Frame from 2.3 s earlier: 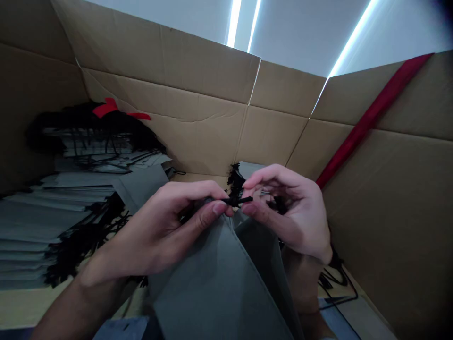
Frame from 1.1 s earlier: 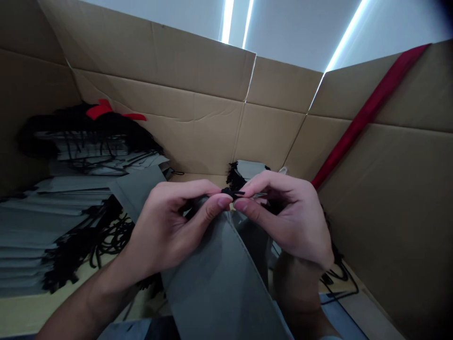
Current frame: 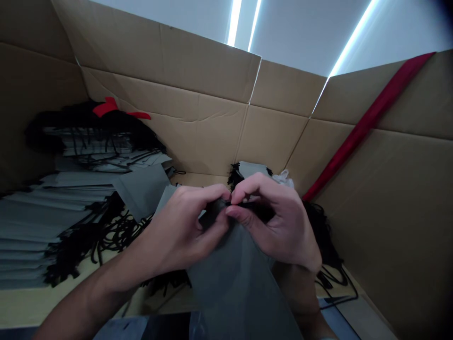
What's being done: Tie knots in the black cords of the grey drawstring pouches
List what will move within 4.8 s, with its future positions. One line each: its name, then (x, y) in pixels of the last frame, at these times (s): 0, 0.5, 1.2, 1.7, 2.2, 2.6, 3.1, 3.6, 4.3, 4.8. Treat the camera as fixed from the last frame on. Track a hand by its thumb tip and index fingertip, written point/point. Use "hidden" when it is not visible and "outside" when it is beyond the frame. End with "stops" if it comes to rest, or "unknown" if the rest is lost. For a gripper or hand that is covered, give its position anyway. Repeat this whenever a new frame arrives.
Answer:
grey drawstring pouch with black cord: (237, 283) (226, 283) (225, 301) (236, 305) (225, 287) (215, 290) (219, 281) (210, 294) (212, 299) (222, 302)
grey drawstring pouch with black cord: hidden hidden (277, 283) (284, 277) (279, 263) (269, 259) (264, 249) (261, 255) (268, 268) (267, 269)
left hand: (229, 210)/(230, 221) (234, 209)/(230, 227) (245, 238)/(235, 261) (245, 240)/(230, 268) (240, 209)/(252, 218) (245, 212)/(242, 223) (238, 206)/(238, 210) (243, 211)/(240, 219) (248, 234)/(240, 241) (240, 234)/(231, 248)
right hand: (216, 219)/(231, 210) (221, 224)/(239, 211) (242, 260)/(254, 230) (269, 246)/(255, 226) (237, 234)/(251, 198) (231, 207)/(248, 204) (230, 210)/(248, 202) (230, 204)/(248, 207) (224, 232)/(251, 228) (218, 234)/(246, 233)

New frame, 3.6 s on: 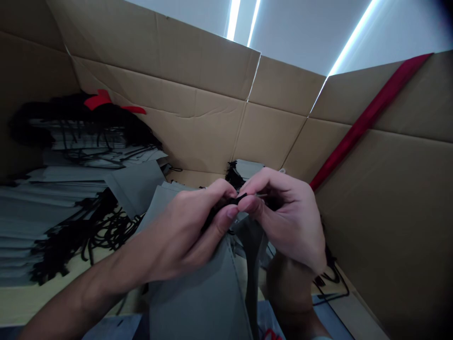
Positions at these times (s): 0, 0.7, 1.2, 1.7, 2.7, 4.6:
grey drawstring pouch with black cord: (198, 295) (200, 300) (211, 303) (216, 288) (214, 288) (230, 270)
grey drawstring pouch with black cord: (253, 255) (259, 268) (258, 270) (269, 265) (256, 250) hidden
left hand: (236, 209)/(234, 218) (240, 233)/(232, 240) (233, 233)/(223, 247) (237, 222)/(213, 235) (244, 217)/(217, 236) (249, 230)/(256, 234)
right hand: (221, 202)/(242, 205) (214, 231)/(243, 227) (208, 233)/(238, 232) (222, 234)/(236, 217) (209, 239)/(223, 219) (238, 237)/(248, 192)

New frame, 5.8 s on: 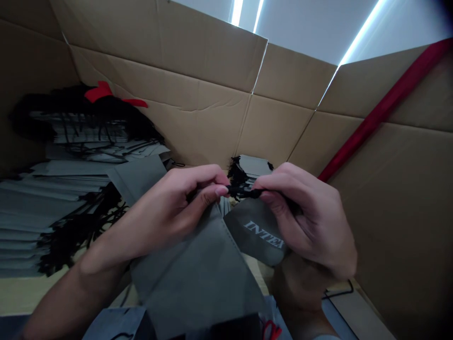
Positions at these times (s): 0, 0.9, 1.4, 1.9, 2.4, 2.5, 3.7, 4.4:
grey drawstring pouch with black cord: (198, 274) (222, 247) (230, 252) (229, 266) (231, 271) (230, 266) (235, 273) (230, 278)
grey drawstring pouch with black cord: (256, 234) (289, 219) (279, 212) (273, 241) (267, 245) hidden hidden hidden
left hand: (231, 187)/(226, 202) (234, 187)/(234, 199) (234, 191)/(243, 201) (231, 198)/(241, 199) (224, 208)/(232, 206) (222, 210)/(235, 210) (223, 203)/(231, 201) (224, 208)/(228, 215)
right hand: (258, 192)/(248, 198) (257, 206)/(257, 206) (250, 193)/(245, 195) (249, 197)/(248, 197) (245, 200)/(239, 202) (242, 203)/(235, 205) (241, 199)/(229, 200) (239, 209)/(234, 207)

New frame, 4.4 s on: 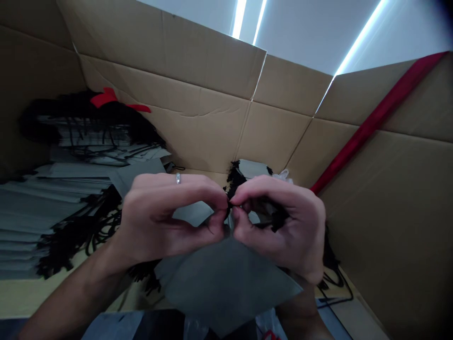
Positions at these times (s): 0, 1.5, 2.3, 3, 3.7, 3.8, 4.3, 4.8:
grey drawstring pouch with black cord: (226, 279) (209, 299) (200, 304) (190, 275) (194, 268) (192, 257) (193, 248) (196, 262)
grey drawstring pouch with black cord: hidden (253, 265) (248, 264) (271, 261) (260, 269) (251, 252) (254, 248) (247, 256)
left hand: (223, 211)/(226, 217) (238, 233)/(223, 259) (235, 230)/(223, 257) (227, 183)/(225, 196) (228, 195)/(228, 208) (227, 196)/(233, 210) (227, 194)/(229, 209) (229, 209)/(221, 229)
right hand: (237, 213)/(232, 210) (222, 248)/(239, 228) (241, 276)/(245, 227) (262, 194)/(258, 196) (241, 217)/(267, 200) (234, 226)/(261, 207) (248, 208)/(262, 194) (214, 229)/(228, 215)

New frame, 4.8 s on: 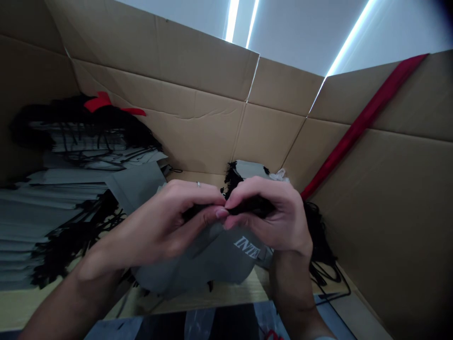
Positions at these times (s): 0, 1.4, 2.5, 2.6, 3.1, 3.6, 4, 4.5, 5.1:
grey drawstring pouch with black cord: (195, 263) (213, 278) (219, 237) (218, 237) (209, 255) (216, 251) (213, 262) (214, 277) (218, 250)
grey drawstring pouch with black cord: (244, 255) (271, 276) (256, 239) (255, 240) (257, 247) (256, 246) (255, 245) (254, 257) (255, 253)
left hand: (227, 210)/(219, 230) (202, 192)/(197, 204) (245, 201)/(235, 193) (243, 203)/(236, 197) (226, 209)/(232, 209) (226, 215)/(228, 212) (227, 206)/(227, 207) (228, 214)/(225, 210) (225, 208)/(231, 208)
right hand: (212, 230)/(225, 215) (223, 232)/(225, 225) (238, 196)/(240, 197) (236, 197)/(238, 196) (242, 205)/(241, 205) (238, 202)/(236, 205) (241, 204)/(241, 209) (241, 208)/(243, 210) (237, 202)/(236, 206)

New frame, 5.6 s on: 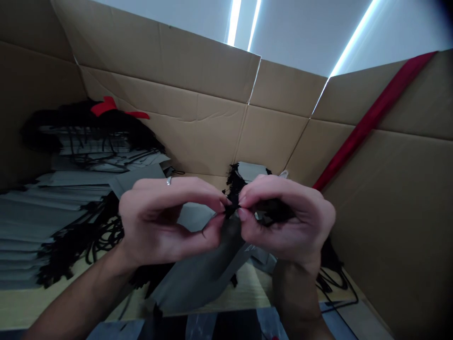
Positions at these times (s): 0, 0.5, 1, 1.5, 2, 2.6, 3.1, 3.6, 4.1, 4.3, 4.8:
grey drawstring pouch with black cord: (205, 272) (212, 266) (219, 272) (213, 266) (214, 268) (214, 271) (213, 277) (209, 275) (208, 275) (204, 282) (208, 303)
grey drawstring pouch with black cord: (255, 255) (263, 276) (259, 278) (266, 272) (254, 269) (257, 275) (264, 277) (271, 272) (261, 279) stops
left hand: (227, 213)/(226, 216) (238, 215)/(239, 227) (237, 226)/(236, 249) (233, 212)/(229, 232) (235, 212)/(231, 229) (233, 213)/(227, 232) (235, 211)/(220, 237) (239, 213)/(216, 236) (238, 211)/(235, 236) (240, 225)/(226, 247) (234, 240)/(204, 265)
right hand: (239, 209)/(242, 214) (226, 228)/(239, 189) (218, 257)/(240, 226) (234, 224)/(243, 201) (232, 210)/(238, 210) (228, 212)/(234, 208) (226, 218)/(241, 206) (232, 212)/(248, 196) (216, 236)/(231, 213) (217, 242)/(230, 211) (230, 250)/(230, 225)

